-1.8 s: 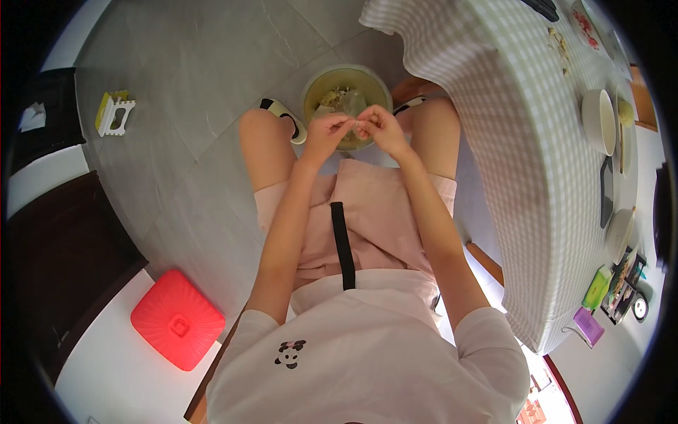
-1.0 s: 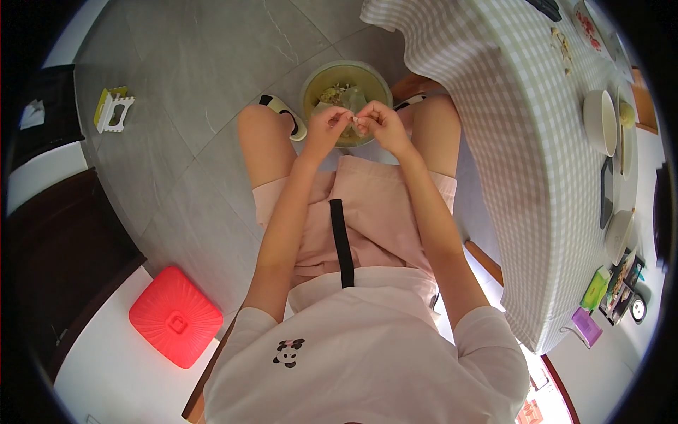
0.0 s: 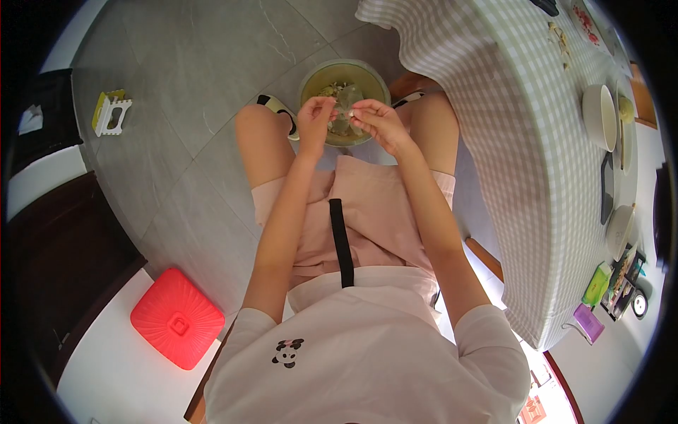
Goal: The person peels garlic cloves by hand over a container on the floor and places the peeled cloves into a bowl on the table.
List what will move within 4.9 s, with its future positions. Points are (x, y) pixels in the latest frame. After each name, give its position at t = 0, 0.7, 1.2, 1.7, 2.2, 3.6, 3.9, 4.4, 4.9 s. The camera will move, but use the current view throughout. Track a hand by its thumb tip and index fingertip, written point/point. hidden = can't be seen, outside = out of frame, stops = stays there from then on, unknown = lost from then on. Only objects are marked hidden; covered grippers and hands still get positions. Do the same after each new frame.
left hand: (330, 101)/(334, 103) (351, 115)/(350, 108) (350, 119)/(350, 112) (348, 115)/(354, 113) (345, 115)/(347, 107) (346, 118)/(349, 110) stops
right hand: (359, 112)/(355, 107) (359, 111)/(353, 110) (357, 114)/(355, 121) (359, 115)/(355, 122) (358, 112)/(352, 112) unknown

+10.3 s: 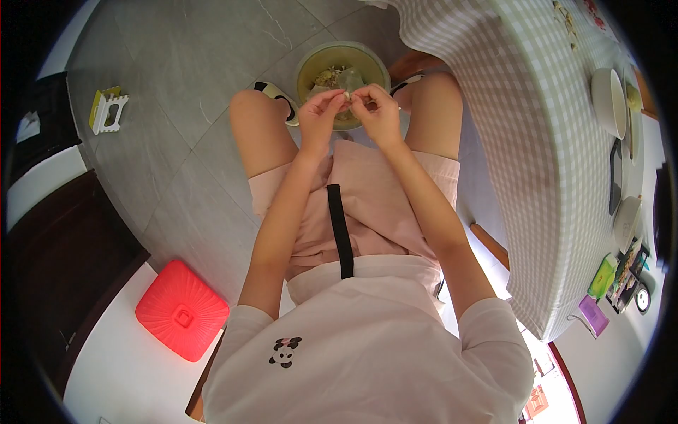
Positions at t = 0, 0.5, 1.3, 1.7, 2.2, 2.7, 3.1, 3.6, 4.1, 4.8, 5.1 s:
pale garlic clove: (346, 95) (346, 94) (341, 91) (345, 96) (346, 96) (348, 95) (348, 95) (347, 96) (331, 90) stops
left hand: (342, 98)/(343, 91) (341, 96)/(342, 90) (338, 96)/(338, 87) (342, 98)/(340, 91) (339, 97)/(347, 95) (345, 101)/(343, 91) (341, 98)/(343, 91) (340, 98)/(344, 92) (324, 91)/(329, 88) (320, 89)/(327, 92) (322, 89)/(328, 93)
right hand: (354, 100)/(356, 97) (353, 99)/(354, 97) (349, 96)/(347, 97) (351, 98)/(350, 101) (351, 99)/(349, 102) (351, 100)/(349, 104) (352, 98)/(349, 103) (354, 97)/(348, 100) (356, 86)/(355, 86) (340, 84)/(337, 75) (332, 96)/(332, 87)

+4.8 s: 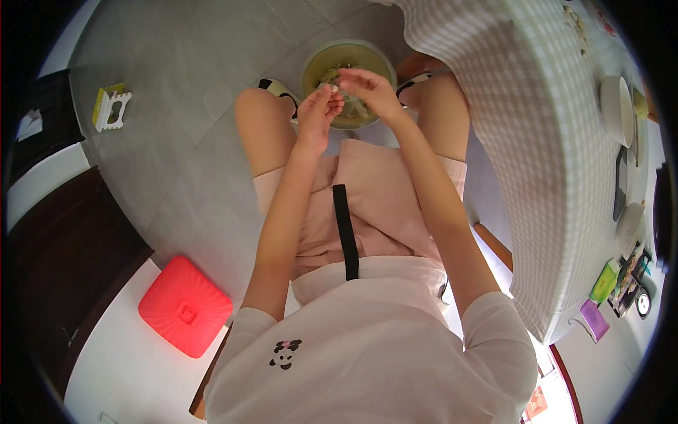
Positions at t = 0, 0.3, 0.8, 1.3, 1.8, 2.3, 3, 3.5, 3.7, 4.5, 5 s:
pale garlic clove: (335, 89) (336, 89) (341, 89) (343, 88) (343, 84) (374, 74) (439, 105) hidden hidden hidden hidden
left hand: (327, 88)/(333, 92) (328, 88)/(334, 93) (339, 96)/(338, 88) (338, 95)/(338, 90) (336, 92)/(337, 91) (341, 77)/(340, 75) (339, 100)/(339, 102) (342, 109)/(345, 112) (341, 104)/(343, 105) (333, 102)/(336, 107) (338, 96)/(335, 104)
right hand: (347, 83)/(343, 74) (339, 96)/(338, 87) (347, 90)/(343, 86) (347, 90)/(344, 87) (349, 88)/(345, 81) (381, 78)/(371, 66) (444, 119)/(441, 91) (637, 126)/(641, 120) (576, 100)/(568, 87) (561, 3)/outside (562, 6)/(569, 12)

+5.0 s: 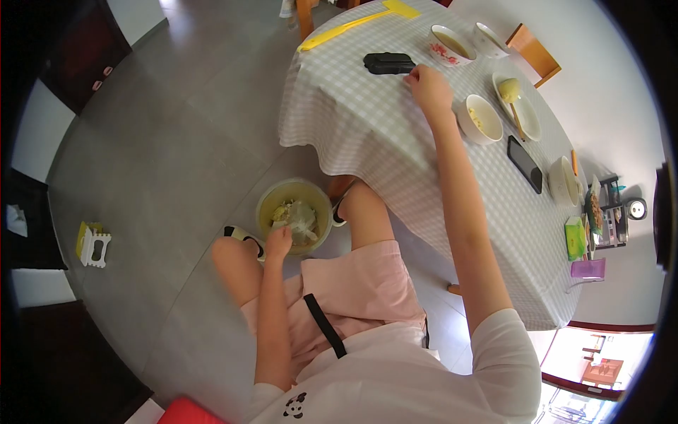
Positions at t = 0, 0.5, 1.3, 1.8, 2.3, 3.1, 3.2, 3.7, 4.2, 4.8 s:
small garlic clove: hidden (392, 79) (298, 202) (296, 224) (296, 226) (299, 219) stops
left hand: (288, 228)/(288, 235) (287, 230)/(289, 229) (278, 215)/(287, 211) (292, 228)/(293, 222) (295, 230)/(294, 224) (296, 222)/(296, 217) (296, 224)/(296, 217) (297, 226)/(296, 221) (293, 227)/(291, 222) (297, 223)/(299, 221)
right hand: (407, 82)/(415, 81) (401, 80)/(401, 74) (302, 199)/(298, 199) (298, 222)/(297, 223) (300, 222)/(298, 224) (303, 217)/(299, 220) (303, 218)/(299, 221) (301, 221)/(300, 225) (307, 216)/(304, 221) (303, 215)/(304, 223)

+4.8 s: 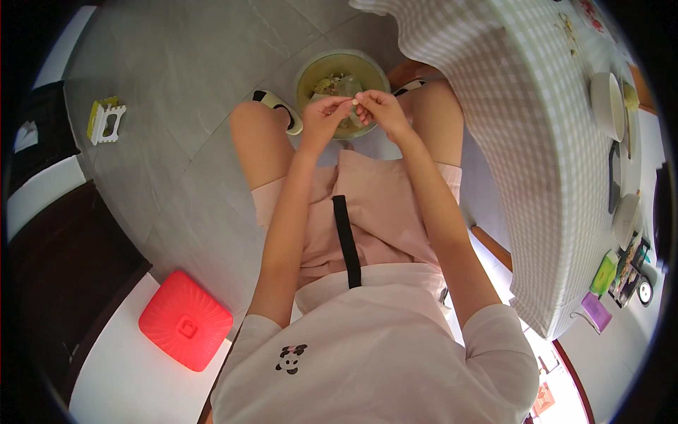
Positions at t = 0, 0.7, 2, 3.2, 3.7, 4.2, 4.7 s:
small garlic clove: (354, 102) (356, 106) (344, 99) (374, 82) (355, 94) (351, 105) (353, 106)
left hand: (348, 103)/(351, 101) (350, 110)/(350, 105) (337, 100)/(341, 99) (338, 99)/(337, 98) (342, 98)/(345, 93) (347, 110)/(348, 105) (348, 112)/(349, 105)
right hand: (358, 95)/(356, 105) (358, 100)/(359, 108) (353, 103)/(354, 91) (381, 81)/(370, 81) (358, 96)/(355, 94) (352, 103)/(355, 100) (357, 104)/(356, 105)

